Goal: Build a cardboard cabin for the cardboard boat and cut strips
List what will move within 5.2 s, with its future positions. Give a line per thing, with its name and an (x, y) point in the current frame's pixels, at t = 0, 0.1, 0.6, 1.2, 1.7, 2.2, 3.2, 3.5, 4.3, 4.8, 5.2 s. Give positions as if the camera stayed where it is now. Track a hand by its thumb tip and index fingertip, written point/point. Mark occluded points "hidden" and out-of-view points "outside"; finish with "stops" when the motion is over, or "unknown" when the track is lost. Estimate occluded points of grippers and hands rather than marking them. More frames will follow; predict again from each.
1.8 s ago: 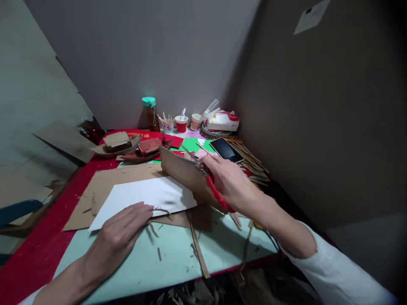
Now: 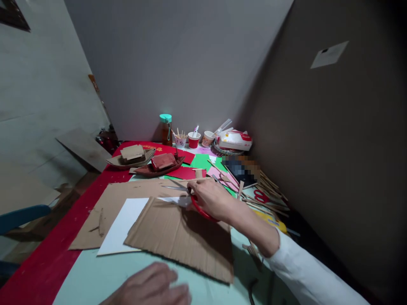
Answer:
red-handled scissors: (194, 199) (203, 194) (174, 224) (276, 222) (262, 219) (230, 217) (260, 266) (259, 274) (254, 278) (253, 279) (248, 273)
cardboard piece with blue print: (183, 237) (185, 236) (185, 237) (185, 239) (169, 220) (175, 246) (178, 247) (180, 252) (186, 265) (192, 275) (195, 276)
right hand: (186, 200)/(187, 192) (198, 198)/(198, 185) (168, 229)/(167, 214) (264, 219)/(255, 200) (246, 222)/(249, 209) (210, 219)/(216, 206) (245, 275)/(234, 259) (250, 274)/(244, 283) (234, 280)/(245, 292) (229, 284)/(236, 271) (218, 274)/(228, 253)

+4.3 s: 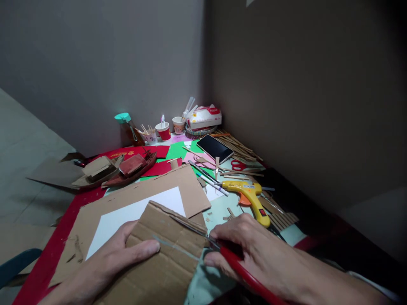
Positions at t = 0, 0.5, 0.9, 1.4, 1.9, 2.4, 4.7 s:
red-handled scissors: (224, 250) (221, 251) (216, 248) (214, 245) (213, 243) (218, 256) (207, 233)
cardboard piece with blue print: (156, 263) (160, 271) (161, 272) (165, 276) (170, 281) outside (118, 220)
left hand: (160, 233)/(154, 222) (167, 241)/(162, 228) (172, 242)/(168, 225) (177, 242)/(176, 223) (184, 248)/(181, 225) (193, 266)/(195, 236) (139, 235)/(132, 213)
right hand: (201, 261)/(220, 265) (193, 267)/(208, 249) (181, 262)/(200, 234) (187, 253)/(204, 245) (185, 249)/(204, 241) (186, 264)/(215, 260) (174, 237)/(183, 222)

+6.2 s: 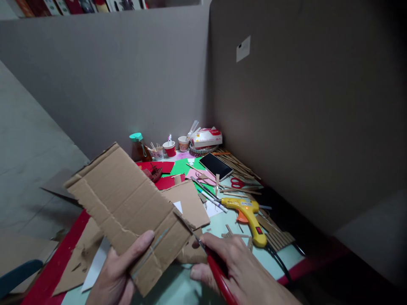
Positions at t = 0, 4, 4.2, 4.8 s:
red-handled scissors: (210, 258) (201, 219) (206, 220) (201, 217)
cardboard piece with blue print: (129, 213) (124, 293) (115, 293) (123, 219)
left hand: (158, 232)/(139, 210) outside/(102, 268) outside/(108, 266) (141, 247)/(147, 235)
right hand: (186, 267)/(192, 258) (180, 240)/(184, 221) (184, 229)/(183, 218) (171, 217)/(180, 208)

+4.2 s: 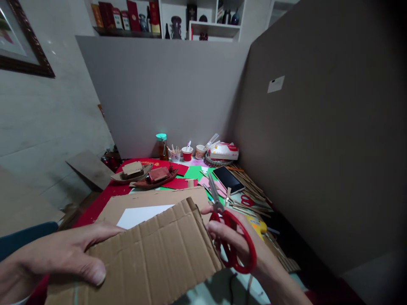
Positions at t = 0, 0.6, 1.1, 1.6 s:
red-handled scissors: (224, 222) (217, 219) (215, 251) (209, 254)
cardboard piece with blue print: (143, 258) (155, 203) (131, 215) (127, 218)
left hand: (98, 262)/(133, 238) (170, 227)/(169, 221) (176, 209)/(176, 210) (177, 214)/(181, 213)
right hand: (206, 223)/(202, 215) (195, 211)/(198, 208) (193, 262)/(196, 239) (186, 264)/(191, 232)

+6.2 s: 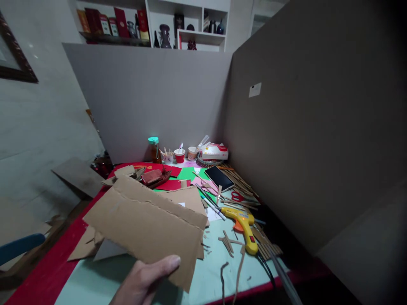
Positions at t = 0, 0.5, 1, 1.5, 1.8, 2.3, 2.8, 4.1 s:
red-handled scissors: hidden hidden (217, 227) (214, 225) (202, 237) (202, 241) (203, 242) (200, 244)
cardboard piece with blue print: (149, 225) (166, 249) (179, 238) (166, 237) (166, 239) (166, 238) (169, 243) (169, 247)
left hand: (178, 252)/(186, 253) (158, 214)/(168, 198) unknown

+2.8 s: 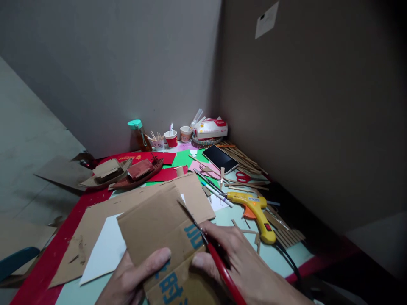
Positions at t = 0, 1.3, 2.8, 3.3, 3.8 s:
red-handled scissors: (211, 249) (207, 250) (215, 258) (214, 254) (212, 246)
cardboard piece with blue print: (169, 252) (168, 259) hidden hidden (178, 275)
left hand: (167, 241)/(157, 215) (170, 246)/(167, 221) unknown
right hand: (188, 257)/(191, 247) (188, 243)/(186, 241) (196, 256)/(196, 269) (190, 255)/(193, 252) (183, 245)/(205, 257)

